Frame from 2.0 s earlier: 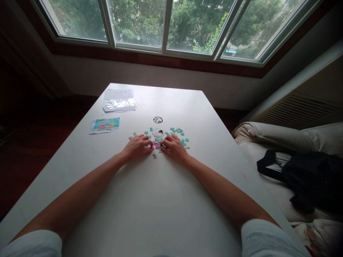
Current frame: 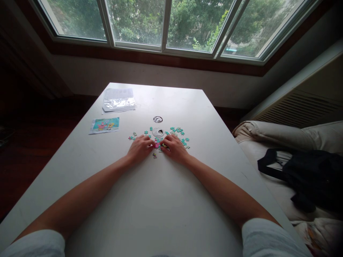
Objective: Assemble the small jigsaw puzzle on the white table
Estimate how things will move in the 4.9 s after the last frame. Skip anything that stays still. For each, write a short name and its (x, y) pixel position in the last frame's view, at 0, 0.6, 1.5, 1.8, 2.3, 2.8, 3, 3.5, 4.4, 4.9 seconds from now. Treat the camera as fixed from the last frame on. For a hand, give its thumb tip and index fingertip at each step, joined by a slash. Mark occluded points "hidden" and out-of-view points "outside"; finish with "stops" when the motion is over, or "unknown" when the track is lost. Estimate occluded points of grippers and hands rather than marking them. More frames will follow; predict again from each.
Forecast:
left hand: (153, 146)/(155, 147) (148, 141)/(152, 142) (155, 157)/(152, 157) (156, 157)/(153, 157) (156, 155)/(154, 156) (155, 155)/(156, 154) (154, 152)/(154, 150) (154, 151)/(153, 150) (146, 140)/(146, 134) (152, 142)/(149, 130)
right hand: (162, 147)/(160, 146) (162, 147)/(160, 145) (163, 147)/(161, 146) (163, 147)/(161, 146) (162, 147)/(161, 146) (162, 147)/(161, 146) (162, 147)/(161, 146) (162, 147)/(161, 146) (172, 133)/(170, 131) (171, 138)/(168, 134)

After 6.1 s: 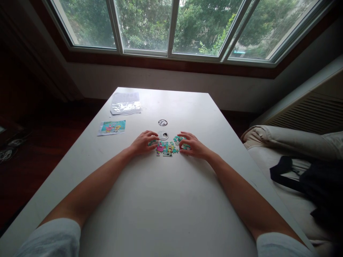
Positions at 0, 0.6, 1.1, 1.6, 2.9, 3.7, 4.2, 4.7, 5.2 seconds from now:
teal and pink jigsaw piece: hidden hidden hidden hidden (146, 134) (145, 134) (146, 135) (149, 133) (159, 138)
left hand: (157, 145)/(160, 141) (159, 149)/(162, 144) (158, 148)/(162, 144) (153, 139)/(157, 138) (147, 136)/(148, 136) (147, 135)/(145, 136) (146, 137)/(146, 136) (148, 135)/(149, 133) (159, 139)/(161, 137)
right hand: (181, 152)/(182, 149) (181, 148)/(180, 147) (183, 147)/(181, 147) (189, 154)/(185, 152) (179, 145)/(179, 147) (179, 145)/(179, 147) (177, 147)/(177, 149) (173, 152)/(170, 148) (172, 153)/(168, 148)

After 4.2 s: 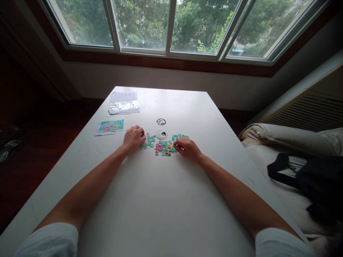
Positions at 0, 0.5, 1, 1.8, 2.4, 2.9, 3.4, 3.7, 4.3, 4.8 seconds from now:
teal and pink jigsaw piece: (144, 134) (147, 132) (157, 137) (159, 141) (158, 142) (159, 142) (160, 143) (160, 143) hidden hidden
left hand: (145, 136)/(144, 136) (146, 134)/(147, 132) (157, 139)/(159, 136) (159, 141)/(160, 140) (158, 141)/(158, 141) (158, 141)/(158, 141) (156, 142)/(158, 142) (156, 142)/(159, 142) (157, 144)/(160, 144) (157, 144)/(160, 145)
right hand: (175, 146)/(175, 148) (171, 151)/(168, 147) (170, 152)/(166, 148) (170, 152)/(166, 148) (170, 153)/(166, 148) (170, 152)/(166, 148) (170, 153)/(166, 148) (177, 145)/(173, 143) (184, 147)/(181, 146) (182, 146)/(180, 146)

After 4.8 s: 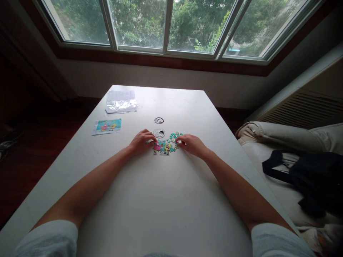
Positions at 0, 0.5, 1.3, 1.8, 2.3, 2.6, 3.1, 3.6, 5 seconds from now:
turquoise patterned jigsaw piece: (177, 142) (178, 142) (175, 140) (165, 142) (155, 138) (154, 140) (153, 144) stops
left hand: (154, 142)/(157, 143) (155, 142)/(157, 143) (157, 145)/(159, 145) (164, 144)/(165, 140) (154, 139)/(157, 135) (152, 142)/(155, 141) (153, 144)/(154, 144) stops
right hand: (180, 144)/(177, 144) (180, 146)/(177, 144) (176, 142)/(176, 142) (167, 143)/(170, 142) (167, 147)/(163, 146) (166, 150)/(161, 147) stops

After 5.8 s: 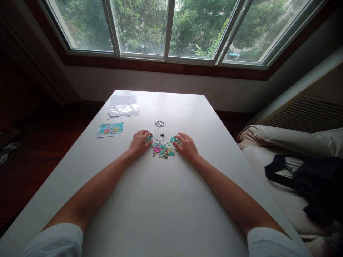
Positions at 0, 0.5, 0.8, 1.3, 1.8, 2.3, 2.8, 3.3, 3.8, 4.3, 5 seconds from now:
teal jigsaw piece: hidden hidden hidden hidden hidden (168, 139) (168, 139) (168, 139) (167, 140) (161, 145) (161, 142)
left hand: (151, 141)/(153, 135) (149, 138)/(153, 134) (152, 139)/(153, 135) (151, 139)/(153, 138) (151, 139)/(153, 136) (150, 139)/(150, 138) (150, 140)/(150, 138) (152, 141)/(153, 142) (153, 142)/(153, 140) (153, 140)/(154, 139) (158, 139)/(159, 140)
right hand: (175, 142)/(174, 137) (170, 145)/(170, 136) (170, 144)/(170, 137) (167, 144)/(167, 134) (170, 140)/(168, 135) (173, 138)/(171, 136) (172, 138)/(170, 137) (170, 140)/(168, 141) (169, 141)/(167, 142) (163, 150)/(161, 147) (162, 146)/(163, 144)

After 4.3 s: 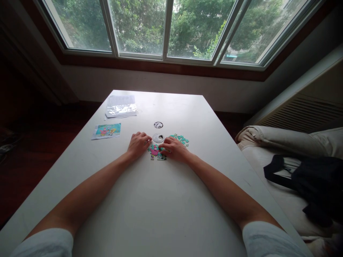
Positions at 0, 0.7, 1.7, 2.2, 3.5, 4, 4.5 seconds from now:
teal jigsaw piece: (160, 146) (160, 144) (167, 140) (169, 143) (167, 148) stops
left hand: (151, 141)/(152, 141) (156, 140)/(157, 142) (160, 155)/(164, 151) (160, 160)/(166, 152) (160, 160)/(167, 156) (160, 160)/(167, 155) (152, 144)/(157, 145)
right hand: (161, 152)/(159, 149) (160, 147)/(161, 146) (170, 140)/(168, 138) (171, 145)/(169, 145) (168, 149)/(168, 149) (181, 149)/(179, 147) (179, 148)/(176, 146)

